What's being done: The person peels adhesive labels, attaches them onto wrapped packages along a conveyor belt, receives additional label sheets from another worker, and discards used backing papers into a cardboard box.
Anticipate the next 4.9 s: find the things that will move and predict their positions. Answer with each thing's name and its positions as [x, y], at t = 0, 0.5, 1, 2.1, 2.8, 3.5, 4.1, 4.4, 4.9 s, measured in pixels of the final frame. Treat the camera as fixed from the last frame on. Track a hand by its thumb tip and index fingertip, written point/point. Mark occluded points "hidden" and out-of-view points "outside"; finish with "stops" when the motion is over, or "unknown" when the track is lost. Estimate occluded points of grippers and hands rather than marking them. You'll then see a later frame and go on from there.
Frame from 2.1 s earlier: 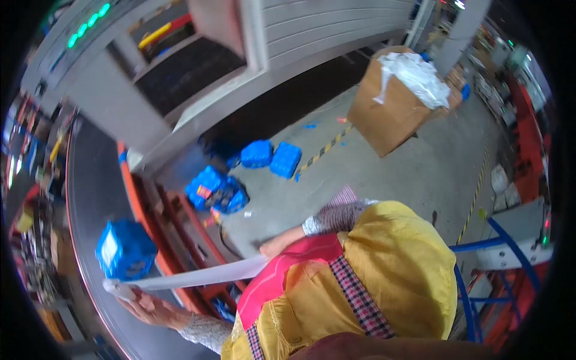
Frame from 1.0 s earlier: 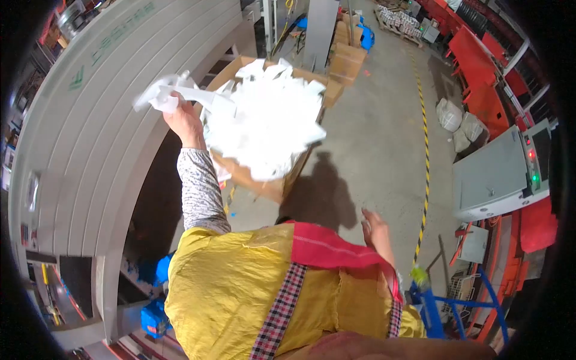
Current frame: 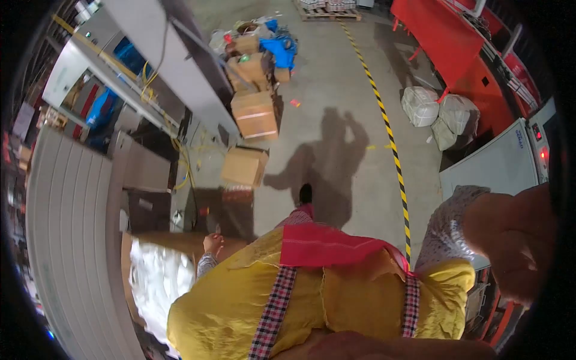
long folded strip of shipping labels: hidden hidden hidden hidden outside outside outside outside [197, 0]
left hand: [220, 233]/[222, 234] [314, 34]/[314, 33] [276, 63]/[274, 66] [284, 11]/[285, 12] outside outside outside outside outside

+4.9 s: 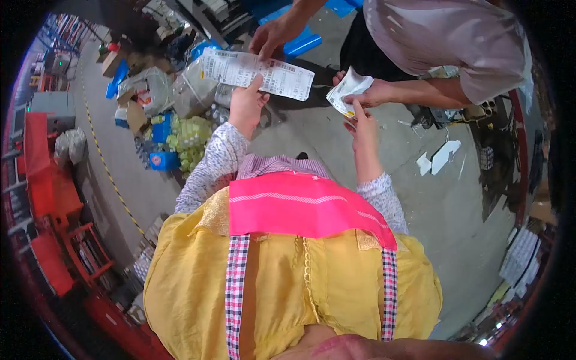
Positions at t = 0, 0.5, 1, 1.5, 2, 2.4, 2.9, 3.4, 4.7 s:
long folded strip of shipping labels: [257, 74] [237, 91] [197, 173] [195, 143] [155, 191] [124, 205] [110, 200] [86, 168] [57, 77]
stack of shipping labels: [349, 92] [345, 78] [258, 125] [204, 163] [122, 212] [99, 234] [88, 216] [67, 176] [48, 83]
left hand: [258, 77]/[261, 76] [231, 98]/[205, 88] [175, 199]/[177, 190] [184, 187]/[189, 183] [119, 212]/[121, 207] [99, 238]/[102, 233] [87, 218]/[89, 216] [66, 178]/[69, 176] [48, 84]/[49, 84]
right hand: [355, 103]/[354, 106] [343, 93]/[347, 89] [255, 133]/[261, 129] [194, 175]/[199, 166] [122, 208]/[122, 204] [99, 230]/[99, 228] [88, 212]/[90, 212] [65, 172]/[67, 173] [47, 80]/[48, 80]

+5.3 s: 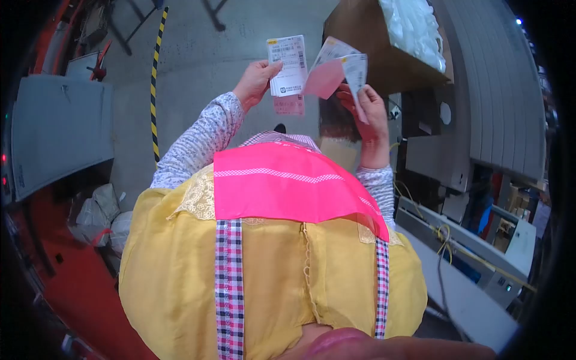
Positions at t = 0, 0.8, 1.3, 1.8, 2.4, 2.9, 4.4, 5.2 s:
long folded strip of shipping labels: [347, 74] outside outside outside outside outside outside outside
stack of shipping labels: [287, 66] outside outside outside outside outside outside hidden
left hand: [281, 62]/[285, 66] outside outside outside outside outside outside unknown
right hand: [360, 87]/[351, 86] outside unknown

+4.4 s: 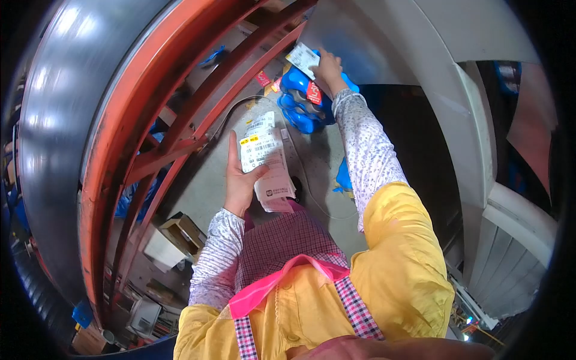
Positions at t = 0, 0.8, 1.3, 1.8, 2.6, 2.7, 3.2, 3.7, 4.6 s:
long folded strip of shipping labels: [306, 61] [323, 74] stops
stack of shipping labels: [264, 164] [261, 201] [234, 261] [322, 239] [227, 190] [213, 196] [114, 240] [46, 193] [26, 199]
two-label backing strip: hidden [254, 152] [378, 316] [418, 258] [300, 231] [286, 230] [96, 263] hidden [23, 186]
white shipping label: hidden hidden [317, 331] [381, 289] [308, 267] [297, 270] [157, 325] hidden hidden
white shipping label: hidden hidden [497, 255] [465, 212] [284, 162] [261, 162] [47, 205] [16, 144] [13, 165]
left hand: [267, 169]/[234, 133] [265, 217]/[222, 149] [230, 273]/[157, 208] [329, 263]/[337, 215] [245, 187]/[265, 168] [226, 194]/[249, 174] [78, 212]/[98, 203] [18, 162]/[30, 149] [18, 192]/[22, 179]
right hand: [312, 68]/[320, 50] [270, 163]/[262, 157] [486, 284]/[479, 254] [475, 229]/[462, 219] [303, 262]/[357, 170] [296, 254]/[298, 193] [124, 324]/[110, 311] unknown

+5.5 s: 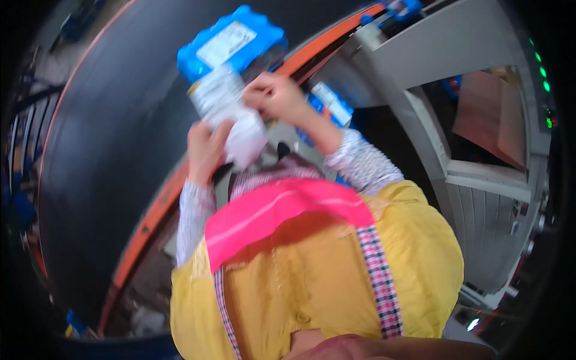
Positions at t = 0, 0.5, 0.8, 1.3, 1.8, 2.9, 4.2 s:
stack of shipping labels: [225, 139] [264, 142] [257, 143] [268, 129] [263, 113] [237, 140] [266, 42]
two-label backing strip: [230, 114] [281, 125] [273, 126] [270, 109] [266, 96] hidden hidden
white shipping label: [219, 94] [281, 92] [264, 80] [267, 82] [278, 95] [370, 74] outside
left hand: [230, 124]/[230, 122] [279, 139]/[281, 126] [272, 124]/[275, 117] [272, 116]/[275, 110] [259, 113]/[263, 109] [238, 146]/[243, 134] [266, 46]/[270, 38]
right hand: [246, 98]/[246, 92] [286, 100]/[288, 101] [279, 125]/[277, 117] [273, 116]/[274, 107] [317, 98]/[317, 97] [382, 93]/[379, 95] outside

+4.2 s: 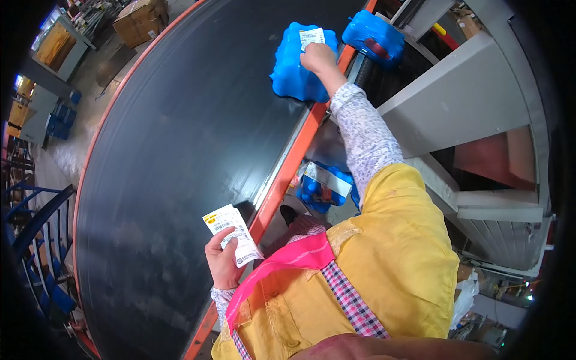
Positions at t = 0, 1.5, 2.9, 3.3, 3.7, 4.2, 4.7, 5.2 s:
long folded strip of shipping labels: [328, 179] [328, 179] [307, 156] [343, 161] [356, 220] [301, 254] [293, 290] [258, 263]
stack of shipping labels: [233, 235] [232, 245] [291, 236] [298, 204] [317, 169] [321, 176] stops
white shipping label: [312, 39] [127, 356] stops
white shipping label: hidden hidden hidden hidden hidden [305, 252] [300, 310] [336, 261]
left hand: [235, 240]/[235, 228] [236, 247]/[234, 236] [292, 242]/[291, 234] [298, 206]/[285, 190] [315, 170]/[302, 156] [304, 247]/[278, 231] [292, 292]/[292, 295] [249, 287]/[247, 275]
right hand: [306, 49]/[309, 49] [302, 107]/[294, 94] [313, 156]/[316, 155] [351, 170]/[352, 169] [365, 240]/[364, 239] [315, 265]/[318, 258] [302, 300]/[304, 295] [363, 244]/[360, 236]

